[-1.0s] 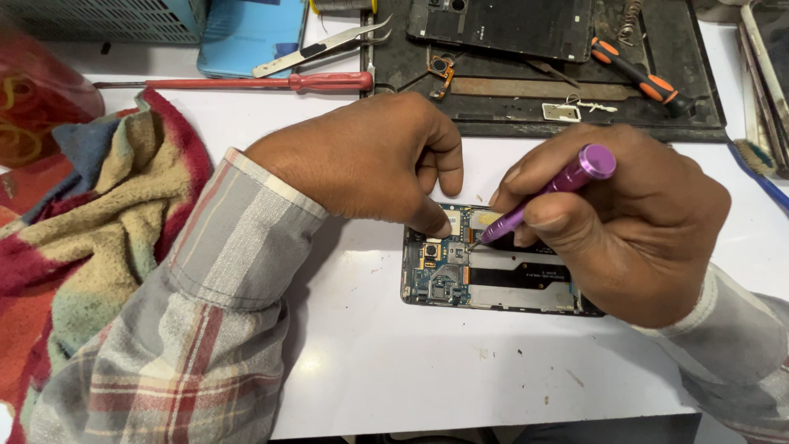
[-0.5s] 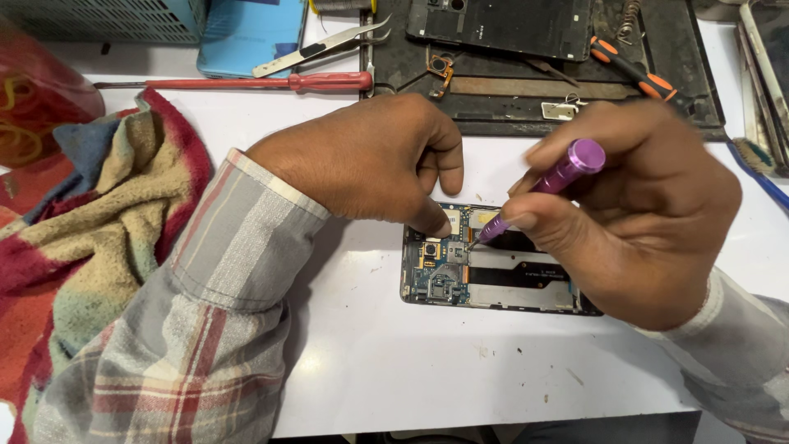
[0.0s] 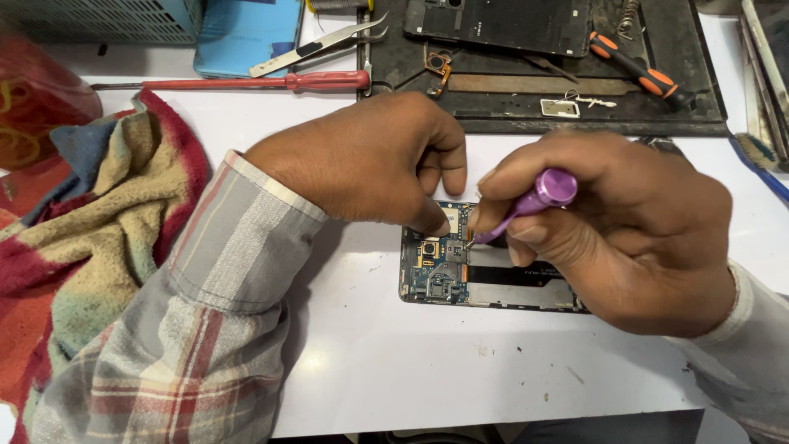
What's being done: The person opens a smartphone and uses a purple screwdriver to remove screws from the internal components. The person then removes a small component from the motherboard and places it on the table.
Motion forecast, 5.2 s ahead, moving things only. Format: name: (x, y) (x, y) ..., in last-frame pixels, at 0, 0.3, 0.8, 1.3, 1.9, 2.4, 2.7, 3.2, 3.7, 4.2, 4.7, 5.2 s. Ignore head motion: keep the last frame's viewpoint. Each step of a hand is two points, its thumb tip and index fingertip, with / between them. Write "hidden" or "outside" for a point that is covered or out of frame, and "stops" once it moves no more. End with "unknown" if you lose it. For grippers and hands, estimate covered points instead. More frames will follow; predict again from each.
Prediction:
purple screwdriver: (520, 213) (520, 186) (529, 198) (529, 191) (532, 198) (535, 188) (540, 188) (541, 191) (539, 187) stops
left hand: (434, 236)/(442, 195) (478, 263)/(475, 240) (492, 262)/(467, 240) (494, 260)/(487, 235) (496, 262)/(485, 233) (497, 264)/(484, 231) (497, 260)/(489, 231) (495, 260)/(493, 232) (494, 262)/(496, 231) (491, 261)/(488, 232) (485, 258)/(471, 233) (485, 259)/(471, 234)
right hand: (519, 222)/(501, 173) (525, 195)/(493, 163) (513, 213)/(541, 172) (523, 207)/(526, 157) (529, 223)/(535, 175) (558, 194)/(521, 160) (576, 182)/(533, 159) (581, 181)/(535, 163) (573, 182)/(552, 153) (559, 190)/(537, 157) (552, 188)/(541, 155) (552, 187)/(544, 152)

